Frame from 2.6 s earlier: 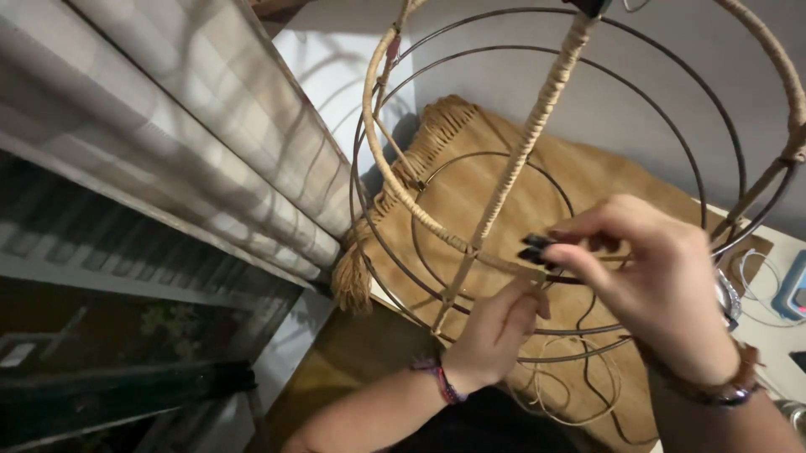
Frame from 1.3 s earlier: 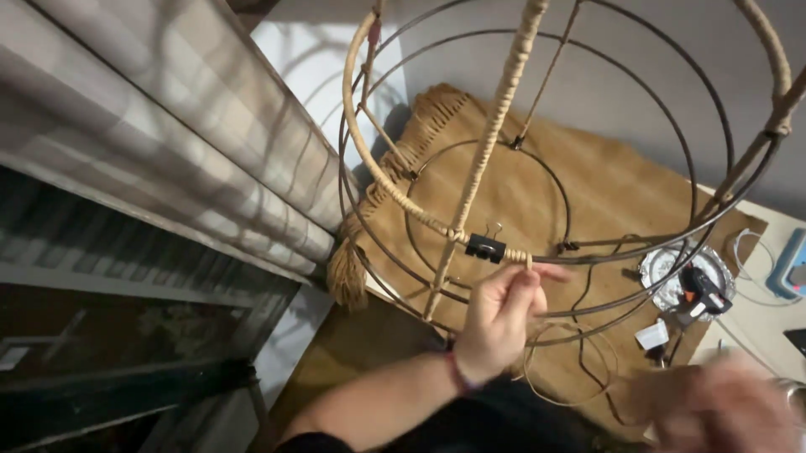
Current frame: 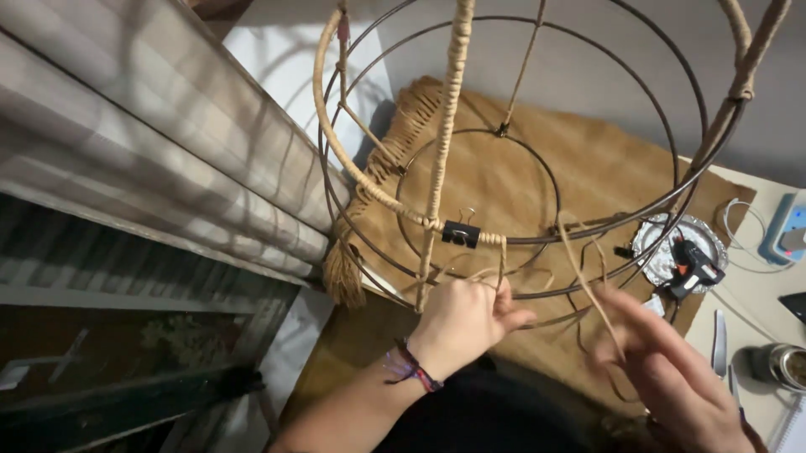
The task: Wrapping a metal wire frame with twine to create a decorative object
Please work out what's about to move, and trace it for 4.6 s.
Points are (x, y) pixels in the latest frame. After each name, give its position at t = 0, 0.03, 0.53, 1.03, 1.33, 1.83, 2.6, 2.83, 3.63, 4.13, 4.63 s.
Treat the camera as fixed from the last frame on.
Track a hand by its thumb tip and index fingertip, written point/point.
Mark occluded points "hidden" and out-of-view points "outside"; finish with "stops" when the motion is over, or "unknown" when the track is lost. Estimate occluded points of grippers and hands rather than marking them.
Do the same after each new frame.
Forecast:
length of tan twine: (573, 264) (584, 274) (529, 338) (533, 337) (513, 229) (550, 334) (429, 296) (516, 252) (561, 320) (553, 335) (511, 233)
left hand: (534, 321)/(506, 313) (533, 317)/(509, 307) (538, 316)/(526, 294) (515, 244)/(526, 245) (540, 231)/(533, 236) (512, 264)/(538, 286) (499, 277)/(518, 295) (503, 282)/(526, 298) (549, 319)/(560, 315) (546, 317)/(539, 287) (521, 222)/(533, 229)
right hand: (625, 367)/(582, 307) (648, 368)/(589, 319) (616, 369)/(565, 365) (555, 214)/(535, 191) (516, 207)/(514, 215) (605, 378)/(593, 358) (510, 264)/(517, 224) (541, 241)/(542, 242) (663, 327)/(648, 351) (615, 342)/(577, 330) (522, 233)/(492, 222)

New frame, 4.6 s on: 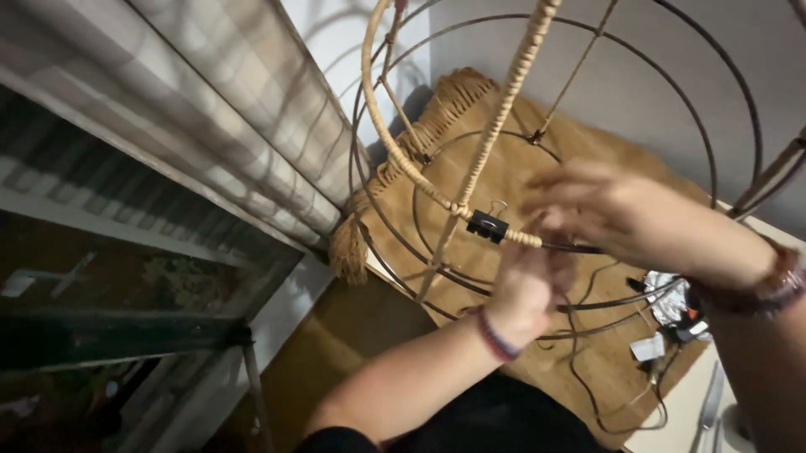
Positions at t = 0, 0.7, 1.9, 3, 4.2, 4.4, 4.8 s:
length of tan twine: (539, 230) (553, 342) (570, 335) (540, 235) (576, 334) (569, 344) (587, 277)
left hand: (550, 222)/(562, 231) (532, 264)/(556, 281) (553, 345)/(513, 342) (552, 232)/(569, 232) (538, 279)/(559, 305) (557, 297)/(597, 309) (572, 315)/(534, 319)
right hand: (553, 231)/(522, 215) (610, 411)/(594, 381) (602, 362)/(590, 348) (531, 218)/(526, 209) (669, 279)/(724, 240) (617, 351)/(600, 340) (685, 346)/(616, 315)

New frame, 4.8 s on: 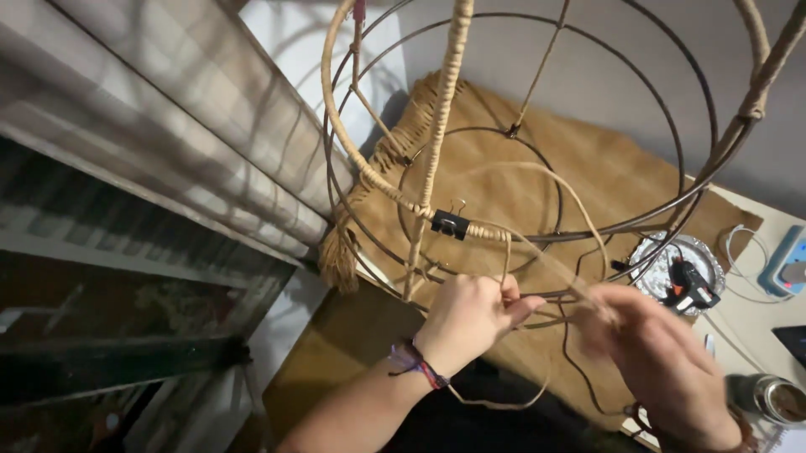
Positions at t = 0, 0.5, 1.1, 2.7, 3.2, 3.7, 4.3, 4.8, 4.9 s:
length of tan twine: (554, 267) (527, 278) (505, 259) (556, 321) (533, 307) (488, 285) (472, 265) (436, 232) (449, 307)
round metal wire frame: (524, 151) (524, 151) (524, 151) (524, 151) (493, 137) (480, 129) stops
left hand: (544, 305)/(510, 312) (551, 313)/(519, 324) (496, 287)/(496, 295) (477, 251)/(533, 231) (433, 233)/(462, 234) (428, 237)/(451, 248) (358, 233)/(453, 221) (433, 248)/(450, 232) (426, 244)/(453, 249)
right hand: (646, 327)/(584, 302) (545, 336)/(535, 278) (611, 238)/(642, 213) (584, 375)/(602, 352) (709, 357)/(713, 373) (449, 207)/(439, 196) (481, 366)/(470, 330) (593, 274)/(581, 277) (569, 245)/(560, 249)

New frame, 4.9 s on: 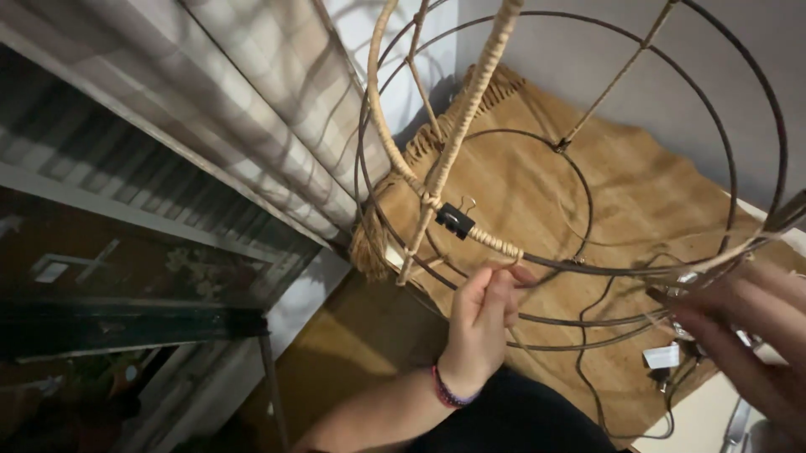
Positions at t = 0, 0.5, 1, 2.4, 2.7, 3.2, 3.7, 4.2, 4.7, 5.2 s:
length of tan twine: (529, 346) (602, 327) (593, 302) (635, 255) (554, 332) (535, 250) (632, 285) (618, 298) (563, 234) (554, 328)
left hand: (504, 273)/(530, 282) (525, 254)/(532, 252) (491, 270)/(557, 258) (462, 262)/(559, 251) (527, 268)/(550, 263) (565, 266)/(550, 253) (479, 267)/(573, 250) (520, 262)/(522, 296) (581, 256)/(587, 221) (547, 267)/(579, 279)
right hand: (686, 312)/(671, 313) (516, 236)/(516, 241) (623, 427)/(633, 409) (655, 408)/(663, 417) (591, 360)/(580, 375) (531, 238)/(518, 238) (586, 413)/(582, 382) (619, 363)/(593, 329) (572, 217)/(579, 230) (562, 351)/(561, 378)

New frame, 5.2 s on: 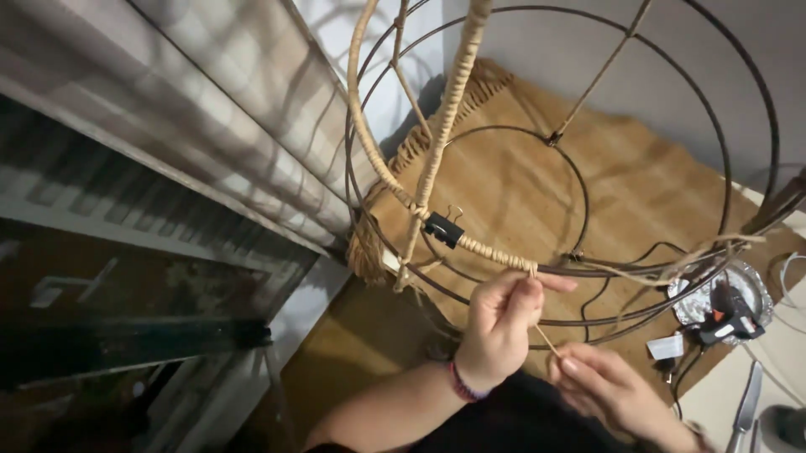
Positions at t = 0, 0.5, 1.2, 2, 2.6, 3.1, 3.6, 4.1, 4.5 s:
length of tan twine: (548, 340) (628, 206) (654, 295) (669, 305) (561, 266) (599, 269) (584, 372) (535, 276) (601, 247)
left hand: (535, 282)/(568, 291) (533, 282)/(565, 285) (536, 286)/(565, 290) (530, 297)/(560, 311) (570, 230)/(572, 233) (511, 309)/(537, 341) (528, 323)/(567, 283) (525, 285)/(545, 290) (526, 291)/(548, 300)
right hand: (559, 360)/(559, 387) (611, 276)/(638, 232) outside (762, 389)/(728, 367) (531, 253)/(537, 260) (645, 360)/(632, 336) (632, 389)/(617, 407) (572, 264)/(564, 222) (742, 197)/(738, 207)

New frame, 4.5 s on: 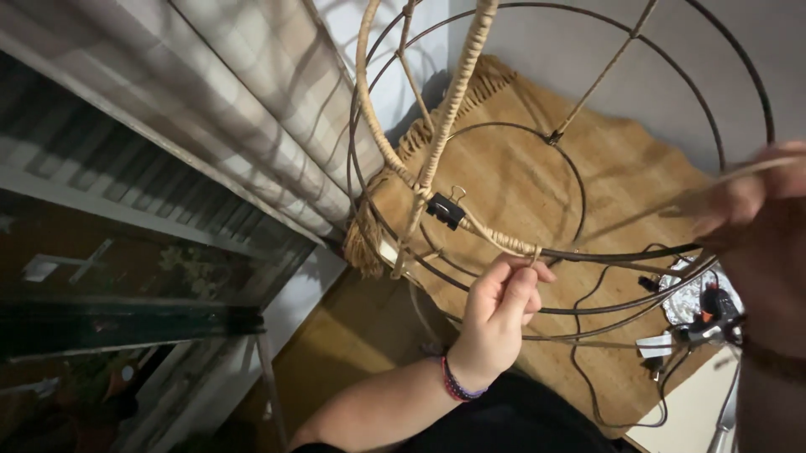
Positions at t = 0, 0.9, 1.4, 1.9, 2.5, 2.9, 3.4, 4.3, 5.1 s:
length of tan twine: (604, 232) (546, 264) (533, 240) (615, 258) (621, 212) (594, 157) (567, 361) (573, 233) (637, 289)
left hand: (529, 272)/(550, 282) (548, 278)/(572, 298) (566, 217)/(570, 237) (535, 280)/(580, 259) (525, 271)/(548, 287) (572, 242)/(579, 237) (535, 286)/(586, 275) (598, 224)/(612, 223) (565, 269)/(599, 282)
right hand: (743, 186)/(739, 195) (561, 166)/(525, 151) (535, 236)/(521, 238) (629, 326)/(625, 316) (580, 285)/(571, 246) (547, 241)/(537, 241) (618, 420)/(581, 359) (593, 216)/(589, 229) (634, 333)/(630, 329)

